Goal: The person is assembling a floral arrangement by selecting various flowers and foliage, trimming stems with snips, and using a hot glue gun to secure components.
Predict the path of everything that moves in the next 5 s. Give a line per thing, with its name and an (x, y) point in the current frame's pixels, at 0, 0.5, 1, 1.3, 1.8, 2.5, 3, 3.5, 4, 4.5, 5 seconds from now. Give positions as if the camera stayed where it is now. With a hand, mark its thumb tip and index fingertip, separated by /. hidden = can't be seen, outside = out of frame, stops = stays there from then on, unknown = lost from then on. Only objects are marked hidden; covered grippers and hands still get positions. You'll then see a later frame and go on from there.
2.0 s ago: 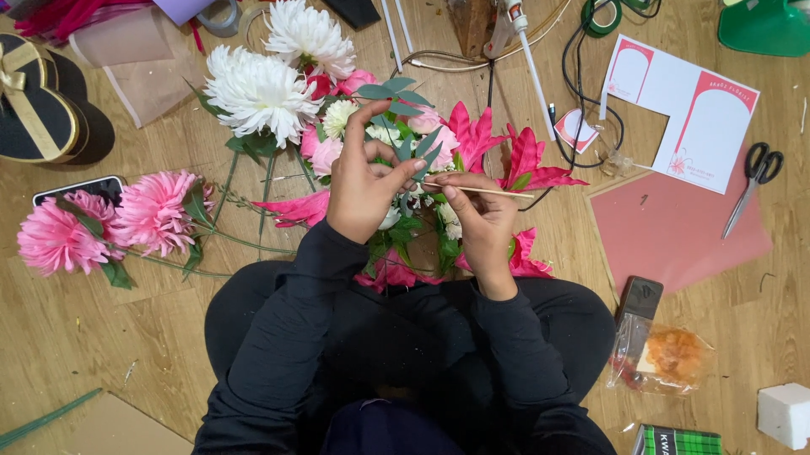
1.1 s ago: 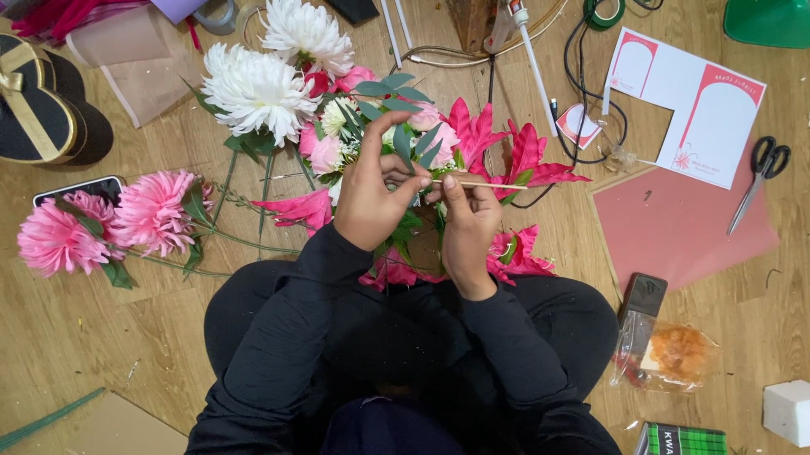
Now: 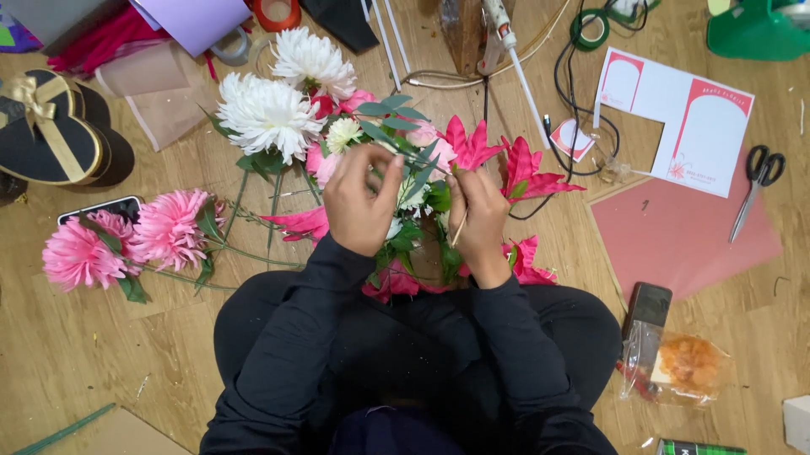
grey-green leaf sprig: (390, 131) (383, 126) (486, 191) (387, 127) (282, 91) (281, 97) (367, 131) (328, 121) (311, 113) stops
thin wooden skewer: (461, 222) hidden hidden hidden hidden hidden hidden (349, 98) hidden hidden hidden
white hot glue gun: (497, 25) (497, 25) (497, 25) (497, 25) (497, 25) outside (507, 132) (498, 133) (467, 162) (459, 163) (454, 160)
left hand: (407, 162)/(396, 154) (431, 163)/(426, 161) (475, 227)/(468, 223) (434, 152)/(429, 155) (332, 99)/(338, 91) (326, 92)/(332, 89) (429, 144)/(423, 139) (392, 130)/(392, 125) (354, 124)/(357, 118) stops
right hand: (447, 177)/(446, 184) (474, 172)/(475, 144) (441, 177)/(435, 144) (479, 155)/(466, 126) (488, 89)/(506, 78) (529, 36)/(544, 29) (456, 159)/(469, 155) (481, 150)/(470, 156) (465, 180)/(449, 191) (458, 185)/(450, 198) (452, 184)/(448, 198)

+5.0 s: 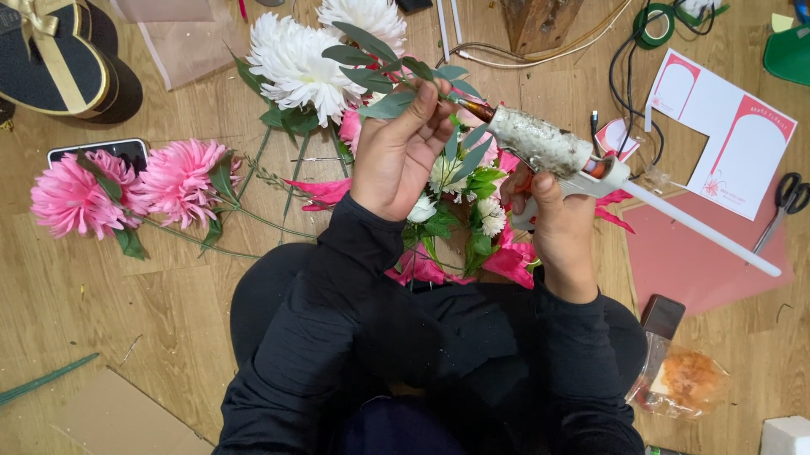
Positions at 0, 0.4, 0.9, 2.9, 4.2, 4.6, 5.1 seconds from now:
grey-green leaf sprig: (377, 71) (373, 71) (386, 80) hidden (473, 131) (471, 133) (466, 133)
thin wooden skewer: hidden hidden hidden (627, 177) (615, 224) (617, 230) (613, 231)
white hot glue gun: (547, 147) (541, 145) (625, 89) hidden (604, 60) stops
left hand: (428, 94)/(435, 86) (426, 92)/(429, 85) (444, 97)/(438, 91) (409, 130)/(416, 135) (512, 176)/(505, 167) stops
right hand: (542, 174)/(518, 188) (536, 171)/(510, 193) (646, 102)/(592, 92) (679, 173)/(675, 166) (653, 240)/(629, 224) (653, 253)/(627, 236) (642, 250)/(622, 235)

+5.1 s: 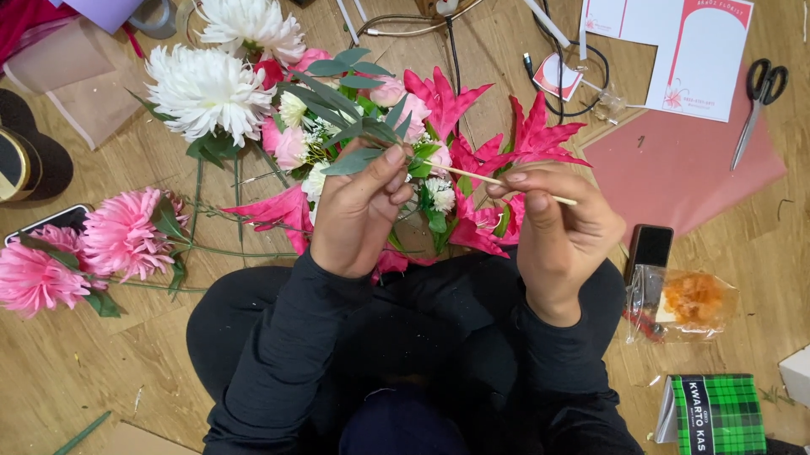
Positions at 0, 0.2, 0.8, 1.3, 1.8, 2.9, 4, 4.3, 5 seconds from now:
grey-green leaf sprig: (339, 119) (326, 117) (279, 87) (297, 76) (325, 76) (340, 68) (377, 96) (396, 113) (363, 69)
thin wooden skewer: (501, 182) (483, 177) (430, 172) (427, 171) (429, 175) (427, 173) (438, 169) (449, 173) hidden
left hand: (396, 153)/(393, 141) (388, 149)/(384, 135) (374, 137)/(369, 130) (385, 140)/(380, 134) (387, 141)/(383, 132) (395, 145)/(394, 136) (427, 161)/(424, 152) (439, 170)/(435, 163) (409, 148)/(401, 134)
right hand: (531, 195)/(514, 184) (502, 193)/(491, 181) (443, 180)/(427, 183) (442, 183)/(426, 179) (434, 194)/(429, 174) (442, 177)/(417, 194) (459, 166)/(452, 151) (452, 167)/(457, 161) (554, 151)/(544, 151)

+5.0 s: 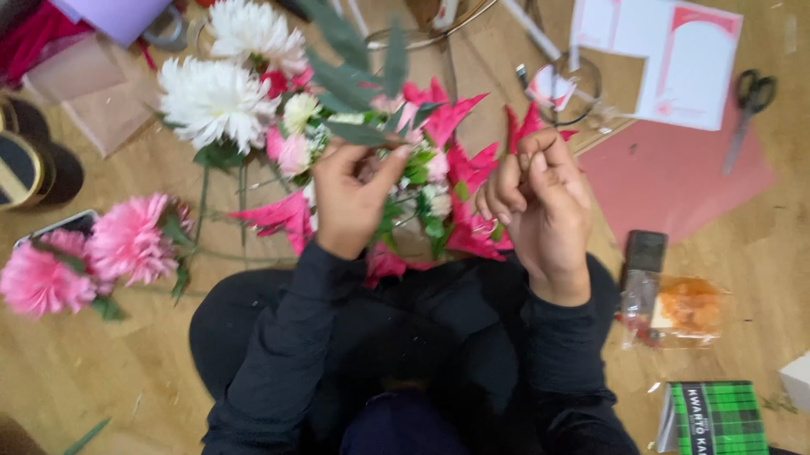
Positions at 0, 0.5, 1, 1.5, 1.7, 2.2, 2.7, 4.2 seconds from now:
grey-green leaf sprig: (361, 82) (314, 75) (333, 60) (397, 53) (395, 45) (212, 6) (511, 109) hidden
thin wooden skewer: hidden hidden hidden (426, 164) (404, 166) (203, 87) (408, 153) hidden
left hand: (404, 155)/(396, 142) (370, 144)/(364, 138) (374, 140)/(379, 135) (426, 166)/(424, 155) (402, 153)/(401, 145) (204, 99)/(205, 85) (399, 164)/(412, 146) (377, 134)/(382, 120)
right hand: (538, 157)/(529, 157) (432, 195)/(419, 182) (424, 182)/(411, 181) (431, 172)/(418, 170) (414, 171)/(402, 166) (376, 221)/(372, 221) (480, 167)/(474, 122) (556, 339)/(576, 312)

